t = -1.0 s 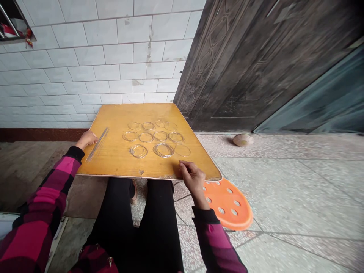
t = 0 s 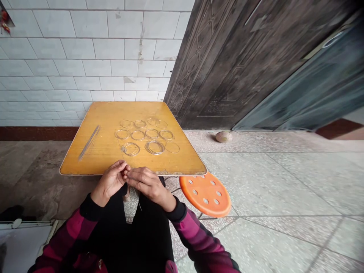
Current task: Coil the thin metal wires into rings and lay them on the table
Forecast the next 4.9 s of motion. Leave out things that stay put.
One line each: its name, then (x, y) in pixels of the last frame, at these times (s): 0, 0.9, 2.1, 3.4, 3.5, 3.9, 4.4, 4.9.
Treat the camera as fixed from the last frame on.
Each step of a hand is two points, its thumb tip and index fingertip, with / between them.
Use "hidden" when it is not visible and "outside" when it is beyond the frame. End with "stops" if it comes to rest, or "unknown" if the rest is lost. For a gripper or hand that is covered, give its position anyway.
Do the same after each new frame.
thin metal wire: (135, 193) (143, 132) (136, 141) (136, 150) (136, 150) (137, 148) (138, 149) (136, 132)
left hand: (126, 163)/(123, 164) (122, 111)/(127, 123) (132, 132)/(130, 139) (136, 144)/(135, 149) (136, 145)/(136, 150) (136, 143)/(135, 146) (138, 145)/(137, 146) (132, 133)/(130, 133)
right hand: (133, 185)/(124, 181) (166, 110)/(156, 124) (142, 130)/(142, 139) (137, 146)/(140, 151) (137, 147)/(140, 151) (139, 144)/(139, 147) (139, 143)/(140, 145) (132, 150)/(135, 119)

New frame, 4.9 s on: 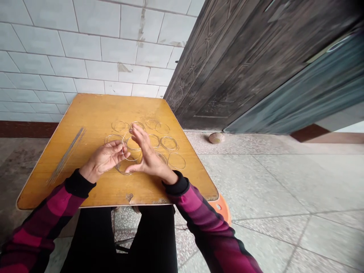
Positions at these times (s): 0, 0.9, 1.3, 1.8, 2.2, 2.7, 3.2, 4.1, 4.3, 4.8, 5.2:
thin metal wire: (132, 146) (137, 151) (136, 151) (136, 149) (135, 145) (137, 149) (136, 151) (136, 151) (135, 150) (129, 153) (125, 152)
left hand: (125, 146)/(123, 145) (128, 150)/(126, 149) (128, 152)/(127, 150) (128, 150)/(127, 150) (124, 146)/(121, 147) (127, 151)/(127, 151) (127, 151)/(126, 153) (128, 149)/(125, 151) (126, 146)/(124, 149) (122, 145)/(122, 146) (122, 143)/(118, 139)
right hand: (125, 175)/(131, 128) (126, 168)/(137, 129) (126, 169)/(137, 129) (127, 170)/(141, 125) (130, 172)/(149, 121) (128, 165)/(140, 126) (128, 164)/(140, 127) (127, 166)/(136, 127) (127, 170)/(136, 125) (135, 143)/(129, 139) (133, 146)/(129, 143)

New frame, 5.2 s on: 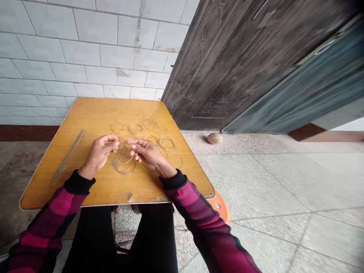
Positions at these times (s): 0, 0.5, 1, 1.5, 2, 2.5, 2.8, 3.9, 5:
thin metal wire: (123, 152) (120, 153) (119, 152) (124, 142) (148, 126) (180, 160) (177, 160) stops
left hand: (121, 144)/(117, 140) (120, 145)/(115, 141) (120, 143)/(115, 141) (114, 135)/(114, 137) (116, 139)/(115, 139) (119, 142)/(118, 143) (120, 144)/(118, 145) (76, 151)/(73, 151) unknown
right hand: (131, 146)/(127, 143) (128, 147)/(127, 148) (127, 148)/(127, 146) (134, 139)/(134, 140) (157, 129)/(157, 130) (192, 156)/(193, 160) (185, 159)/(189, 160) (134, 139)/(133, 140) (131, 150)/(129, 153)

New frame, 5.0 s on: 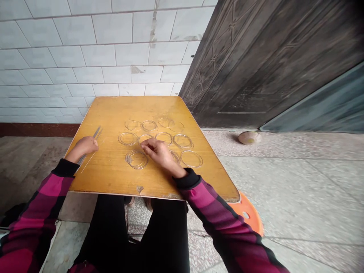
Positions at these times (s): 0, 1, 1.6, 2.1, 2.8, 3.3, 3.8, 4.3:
thin metal wire: hidden (137, 145) (147, 146) (145, 154) (143, 160) (142, 160) (142, 168) (144, 165)
right hand: (144, 146)/(142, 149) (146, 149)/(140, 146) (178, 126)/(163, 140) (169, 133)/(164, 149) (155, 143)/(155, 155) (146, 153)/(151, 161) (143, 166)/(146, 171) (146, 157)/(147, 159)

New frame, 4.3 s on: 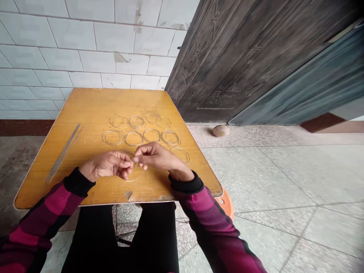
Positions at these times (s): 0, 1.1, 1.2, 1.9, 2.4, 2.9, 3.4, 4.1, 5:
thin metal wire: (131, 169) (136, 149) (135, 149) (135, 146) (134, 147) (134, 146) (135, 147) (131, 155) (130, 138)
left hand: (130, 165)/(131, 166) (124, 151)/(123, 151) (125, 151)/(123, 152) (126, 147)/(123, 148) (125, 148)/(125, 148) (127, 149)/(128, 149) (126, 149)/(127, 150) (124, 148)/(124, 151) (122, 143)/(123, 145)
right hand: (133, 160)/(135, 162) (125, 167)/(138, 126) (125, 168)/(137, 126) (125, 163)/(140, 123) (127, 165)/(140, 125) (125, 173)/(142, 121) (126, 166)/(139, 123) (135, 142)/(131, 135) (143, 132)/(142, 132)

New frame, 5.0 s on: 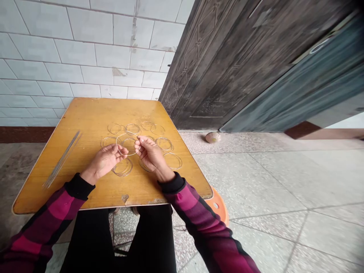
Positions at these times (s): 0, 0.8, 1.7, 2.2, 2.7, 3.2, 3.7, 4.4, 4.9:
thin metal wire: (127, 144) (128, 150) (129, 149) (129, 150) (128, 149) (128, 150) (126, 151) (127, 153) (127, 155)
left hand: (120, 148)/(121, 150) (121, 148)/(122, 151) (123, 147)/(132, 157) (124, 147)/(132, 165) (115, 141)/(134, 152) (113, 139)/(132, 150) (128, 166)/(126, 136) (129, 171)/(130, 140) (129, 169)/(133, 145)
right hand: (139, 138)/(138, 138) (130, 149)/(127, 148) (128, 153)/(132, 158) (127, 156)/(130, 160) (133, 149)/(135, 156) (131, 151)/(132, 156) (135, 147)/(137, 153) (132, 151)/(136, 156) (132, 152)/(136, 157)

